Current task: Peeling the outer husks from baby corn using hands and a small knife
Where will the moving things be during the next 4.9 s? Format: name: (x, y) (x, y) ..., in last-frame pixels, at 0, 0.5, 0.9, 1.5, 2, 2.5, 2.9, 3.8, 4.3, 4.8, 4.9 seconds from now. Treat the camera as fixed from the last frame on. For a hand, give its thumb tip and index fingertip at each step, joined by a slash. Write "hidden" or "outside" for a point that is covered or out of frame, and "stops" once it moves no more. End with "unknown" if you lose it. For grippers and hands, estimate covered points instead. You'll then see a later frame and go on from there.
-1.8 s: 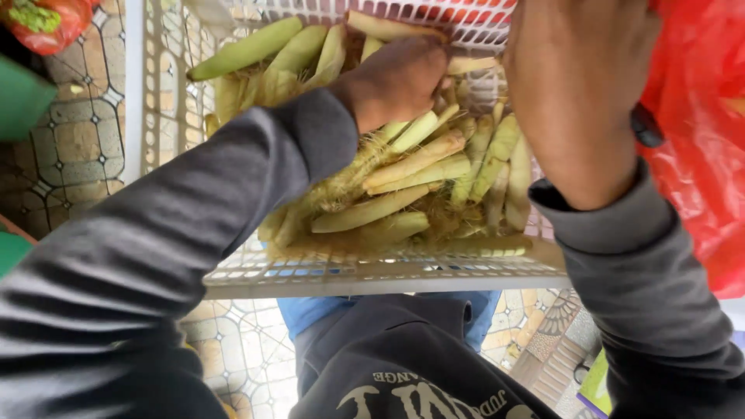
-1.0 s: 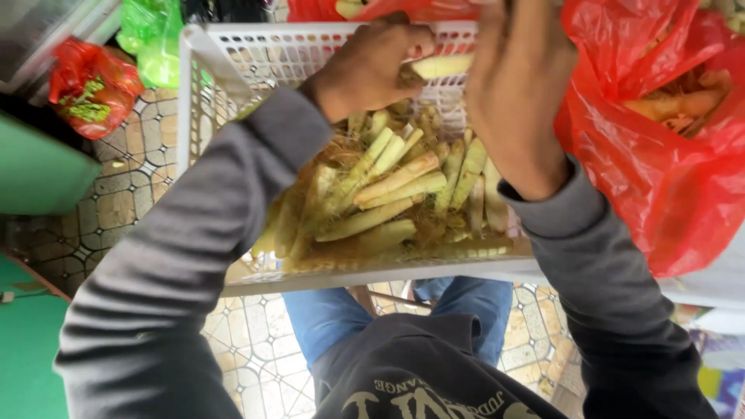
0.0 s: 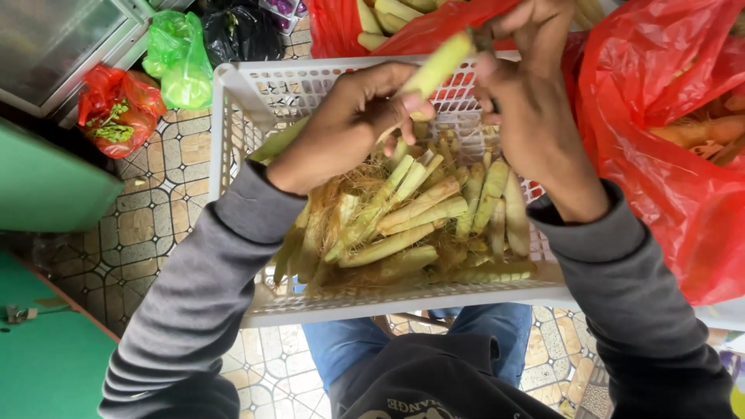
baby corn ear: (428, 77) (421, 62) (420, 66) (420, 68) (422, 69) (418, 70) (418, 71) (416, 68) (414, 75) (356, 73) (328, 63)
small black-handled knife: (496, 91) (483, 88) (473, 86) (472, 88) (465, 80) (459, 76) (461, 76) (455, 68) (449, 70) (478, 88) (486, 79)
left hand: (417, 102)/(432, 83) (416, 79)/(425, 35) (441, 101)/(423, 39) (432, 96)/(413, 49) (434, 92)/(413, 39) (431, 93)/(421, 43) (439, 96)/(418, 42) (423, 84)/(425, 41) (412, 80)/(432, 63) (352, 27)/(389, 22) (328, 12)/outside
right hand: (487, 62)/(508, 35) (461, 81)/(455, 59) (456, 79)/(457, 66) (457, 84)/(464, 77) (465, 84)/(473, 75) (467, 86)/(472, 74) (469, 83)/(476, 77) (463, 73)/(470, 79) (458, 79)/(460, 89) (466, 77)/(469, 80) (478, 75)/(481, 72)

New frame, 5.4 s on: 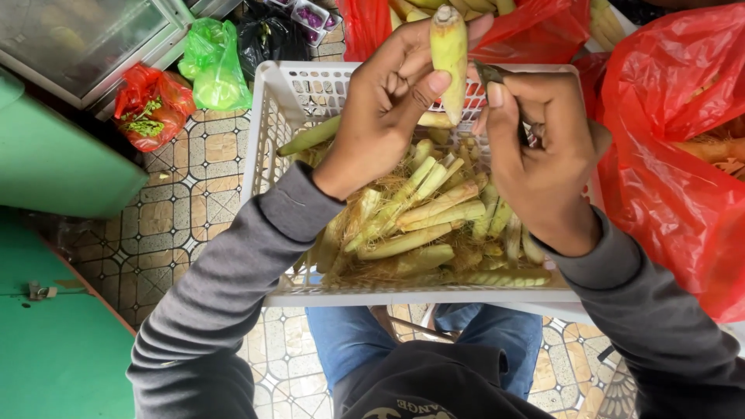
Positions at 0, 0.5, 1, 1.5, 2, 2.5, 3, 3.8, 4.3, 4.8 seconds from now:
baby corn ear: (449, 61) (452, 62) (448, 63) (412, 44) (404, 41) (476, 101) (472, 88) (487, 72) (457, 81) (435, 52)
small black-handled knife: (508, 102) (505, 108) (502, 110) (477, 119) (473, 116) (529, 103) (514, 114) (510, 120) (524, 135) hidden
left hand: (449, 76)/(465, 30) (454, 84)/(466, 33) (451, 81)/(459, 36) (400, 36)/(382, 46) (375, 13)/outside (473, 102)/(472, 68) (458, 124)/(460, 95) (467, 100)/(463, 87) (454, 77)/(463, 61) (445, 68)/(437, 31)
right hand: (499, 97)/(502, 96) (494, 95)/(498, 89) (494, 96)/(496, 102) (466, 110)/(466, 109) (468, 100)/(463, 104) (493, 80)/(498, 83) (474, 83)/(494, 91) (503, 69)/(498, 77) (533, 58)/(546, 39) (493, 86)/(506, 85)

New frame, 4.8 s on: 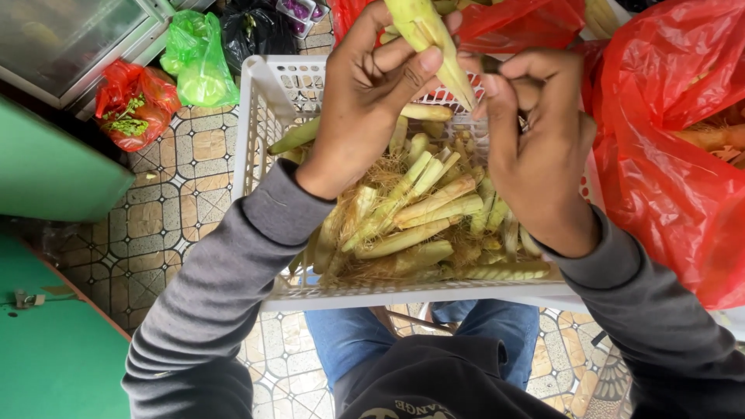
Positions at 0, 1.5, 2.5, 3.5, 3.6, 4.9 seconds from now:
baby corn ear: (431, 44) (435, 46) (413, 34) (491, 86) (492, 85) (484, 83)
small black-handled knife: hidden (503, 115) (477, 104) (533, 103) stops
left hand: (441, 61)/(432, 21) (451, 77)/(441, 31) (404, 35)/outside (474, 121)/(479, 94) (468, 121)/(477, 90) (452, 129)/(457, 106)
right hand: (491, 78)/(505, 77) (470, 94)/(479, 81) (461, 94)/(471, 97) (522, 59)/(503, 59) (525, 60)/(513, 24) (507, 65)/(495, 66)

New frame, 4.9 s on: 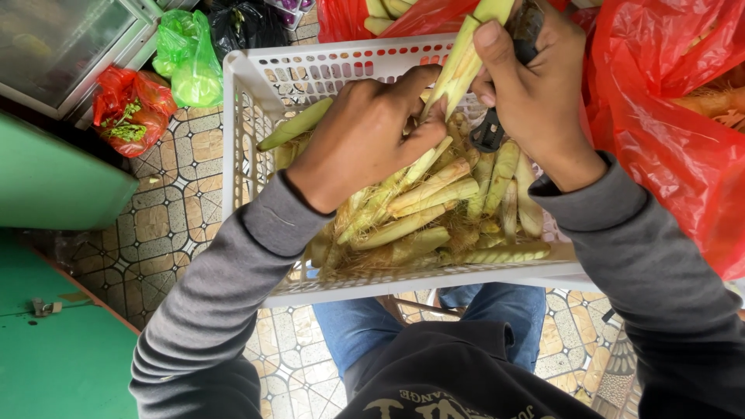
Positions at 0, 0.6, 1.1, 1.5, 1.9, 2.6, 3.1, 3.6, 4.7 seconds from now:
baby corn ear: (463, 61) (462, 58) (459, 60) (458, 61) (460, 60) (455, 41) (452, 63) (454, 58) (422, 53)
pale green corn husk with silk: hidden hidden hidden hidden hidden (426, 59) (415, 54) (407, 42) (371, 31)
left hand: (434, 110)/(438, 87) (437, 103)/(430, 99) (432, 103)/(428, 103) (429, 104)/(430, 91) (434, 92)/(425, 90) (424, 69)/(431, 59) (423, 64)/(406, 44) (434, 66)/(419, 44) (411, 89)/(416, 51)
right hand: (483, 39)/(473, 42) (471, 47)/(474, 48) (469, 51)/(473, 51) (469, 48)/(481, 62) (483, 37)/(475, 44) (492, 47)/outside (466, 39)/(465, 23) (469, 36)/(465, 23) (469, 41)/(463, 31)

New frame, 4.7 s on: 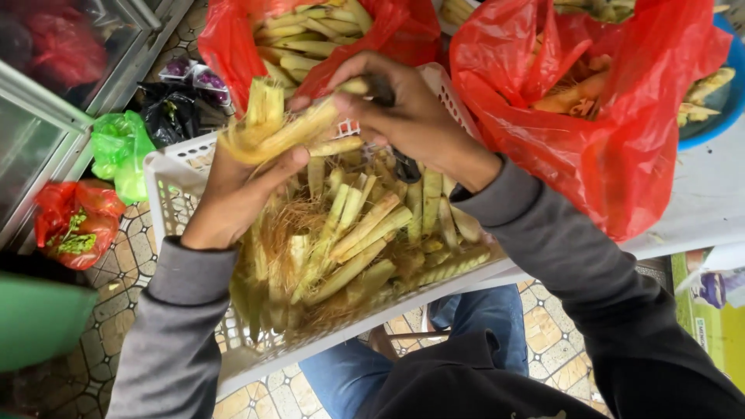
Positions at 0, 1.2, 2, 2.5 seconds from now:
baby corn ear: (305, 123) (326, 78) (337, 90) (327, 89)
small black-handled knife: (393, 128) (413, 93) (408, 98) (407, 108)
pale green corn husk with silk: (261, 114) (257, 124) (302, 221) (309, 235)
left hand: (306, 154)/(305, 120) (287, 147)/(283, 163) (279, 163)/(306, 132) (247, 117)/(261, 135)
right hand: (338, 107)/(332, 100) (372, 53)/(376, 67) (374, 59)/(362, 26) (377, 54)/(373, 37)

